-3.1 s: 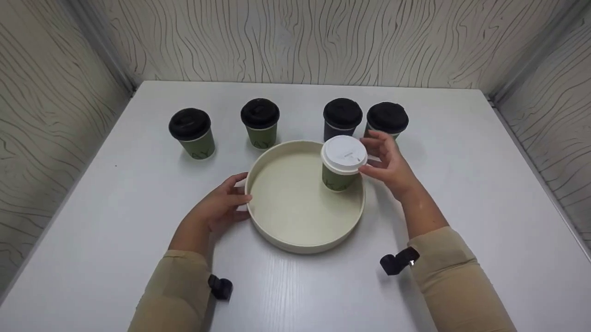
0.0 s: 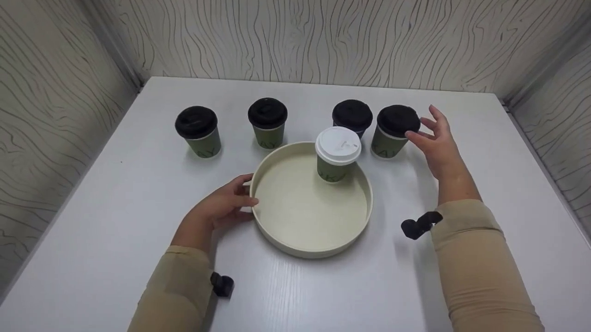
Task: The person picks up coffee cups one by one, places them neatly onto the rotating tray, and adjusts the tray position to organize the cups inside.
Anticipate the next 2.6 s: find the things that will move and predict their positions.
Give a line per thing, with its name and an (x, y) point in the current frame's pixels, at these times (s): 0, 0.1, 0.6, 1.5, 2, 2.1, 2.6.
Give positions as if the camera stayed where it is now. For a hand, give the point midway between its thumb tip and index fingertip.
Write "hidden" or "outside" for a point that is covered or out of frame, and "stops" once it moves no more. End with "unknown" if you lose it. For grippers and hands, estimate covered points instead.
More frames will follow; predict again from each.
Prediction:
right hand: (425, 127) (424, 127) (412, 129) (408, 132) (409, 133) (411, 133) (415, 133)

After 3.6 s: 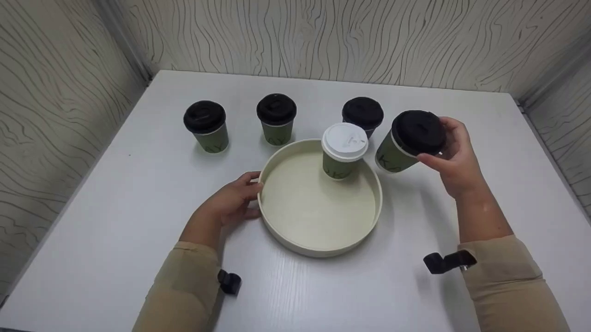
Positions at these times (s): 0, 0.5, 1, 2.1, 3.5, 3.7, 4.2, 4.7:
green cup with black lid: (410, 141) (400, 151) (382, 164) (371, 180) stops
right hand: (432, 147) (424, 156) (404, 169) (390, 184) (386, 183) (386, 184) (399, 172) (410, 155)

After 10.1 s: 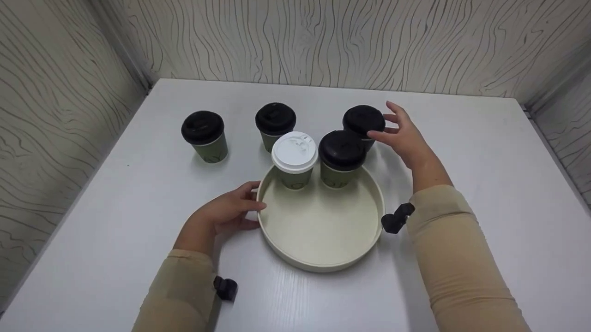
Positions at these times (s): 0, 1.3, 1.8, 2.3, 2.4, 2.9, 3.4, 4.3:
black cup with black lid: (362, 127) (359, 129) (360, 129) (359, 129) (359, 130) (357, 129) (360, 130) (381, 140)
right hand: (385, 126) (375, 135) (376, 136) (372, 135) (372, 135) (370, 135) (372, 135) (395, 143)

